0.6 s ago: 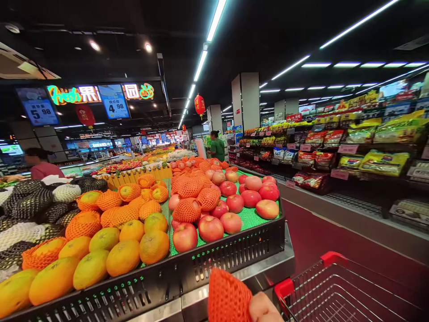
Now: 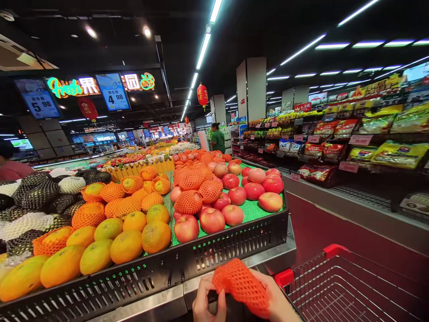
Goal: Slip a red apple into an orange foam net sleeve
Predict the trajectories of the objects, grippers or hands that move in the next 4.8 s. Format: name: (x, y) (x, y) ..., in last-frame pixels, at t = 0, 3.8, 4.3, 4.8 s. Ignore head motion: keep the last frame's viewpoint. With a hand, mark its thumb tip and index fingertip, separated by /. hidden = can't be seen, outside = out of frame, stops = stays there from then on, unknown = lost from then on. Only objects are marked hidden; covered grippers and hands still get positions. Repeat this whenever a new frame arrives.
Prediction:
orange foam net sleeve: (241, 286) (225, 289) (233, 298) (233, 280)
red apple: (270, 202) (231, 278) (234, 290) (234, 277)
right hand: (234, 293)/(229, 278) (247, 292)/(245, 274) (257, 268)/(258, 276) (244, 270)/(235, 252)

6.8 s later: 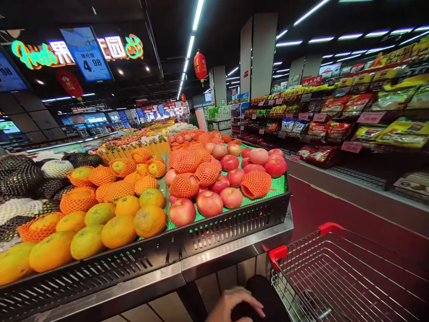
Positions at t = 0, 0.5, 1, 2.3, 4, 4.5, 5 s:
orange foam net sleeve: hidden hidden (254, 311) (225, 260) hidden (206, 269) (225, 272)
red apple: (209, 203) (209, 203) (209, 203) (209, 203) (205, 203) (227, 202) (230, 241)

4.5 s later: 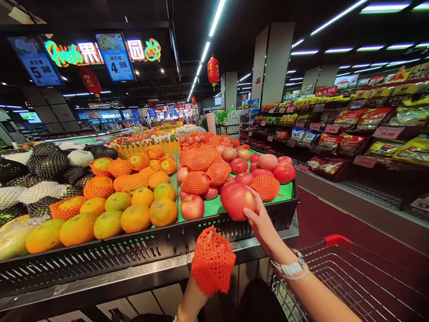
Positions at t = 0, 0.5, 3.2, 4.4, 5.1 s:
orange foam net sleeve: (212, 261) (230, 265) (224, 276) (246, 252) (229, 272)
red apple: (237, 200) (238, 237) (225, 263) (247, 251) (229, 272)
left hand: (209, 239)/(220, 236) (238, 266)/(240, 256) (225, 253)/(232, 257) unknown
right hand: (239, 207)/(243, 190) (245, 242)/(239, 221) (249, 275)/(240, 273) (265, 245)/(255, 232) (244, 300)/(239, 252)

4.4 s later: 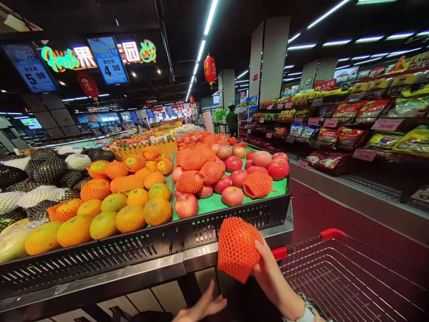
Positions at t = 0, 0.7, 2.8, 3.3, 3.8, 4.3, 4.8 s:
orange foam net sleeve: (238, 248) (221, 267) (210, 196) stops
red apple: (239, 246) (221, 267) (210, 196) stops
orange foam net sleeve: hidden hidden hidden hidden hidden (249, 282) (234, 273)
right hand: (255, 240)/(247, 228) (233, 293)/(229, 247) unknown

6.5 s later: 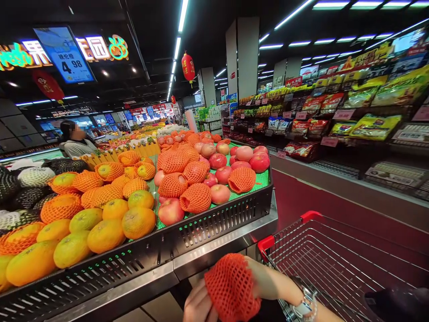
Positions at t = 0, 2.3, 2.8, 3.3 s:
orange foam net sleeve: (231, 288) hidden (239, 296) (207, 284)

